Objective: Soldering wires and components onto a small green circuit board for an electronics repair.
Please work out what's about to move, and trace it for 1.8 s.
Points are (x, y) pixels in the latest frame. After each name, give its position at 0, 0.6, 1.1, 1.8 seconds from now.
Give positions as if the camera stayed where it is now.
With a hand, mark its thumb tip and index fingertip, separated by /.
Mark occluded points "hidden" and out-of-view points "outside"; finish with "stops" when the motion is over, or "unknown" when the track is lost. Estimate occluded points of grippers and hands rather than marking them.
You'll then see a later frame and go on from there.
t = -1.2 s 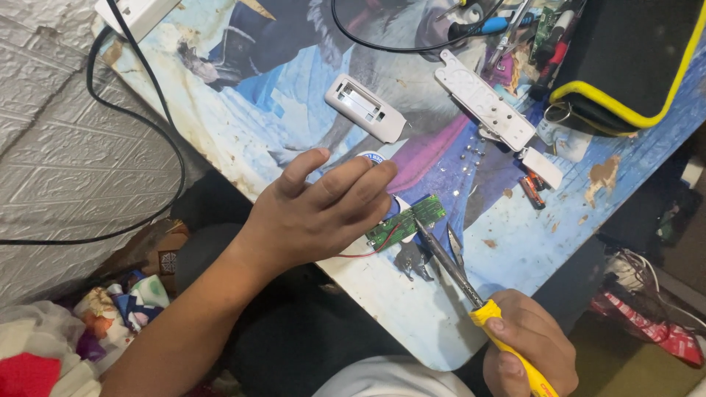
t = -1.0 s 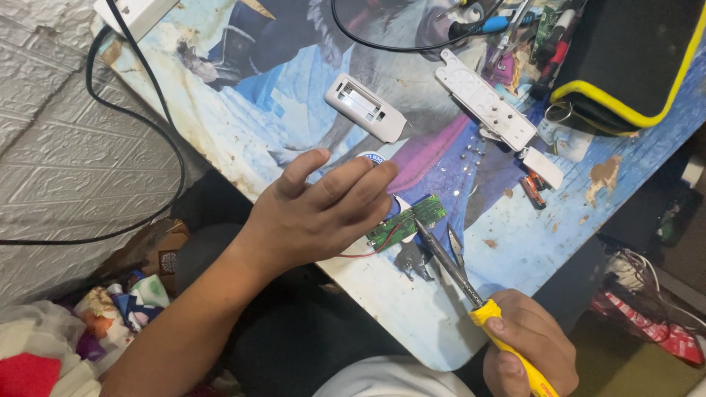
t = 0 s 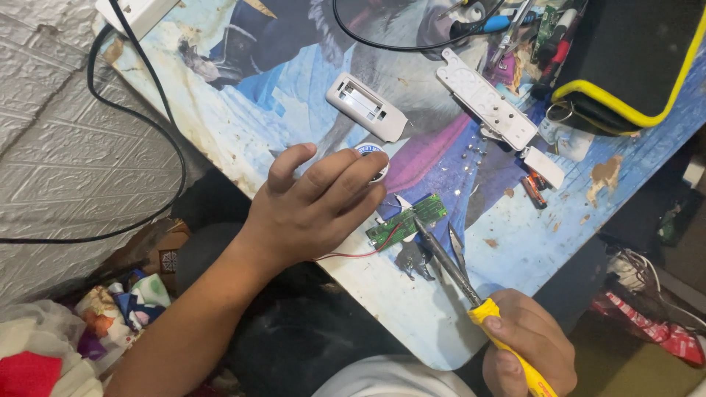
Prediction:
left hand: (372, 174)/(367, 192) (402, 219)/(390, 213) (408, 222)/(394, 215) (404, 211)/(388, 222)
right hand: (510, 353)/(491, 324) (524, 350)/(503, 322) stops

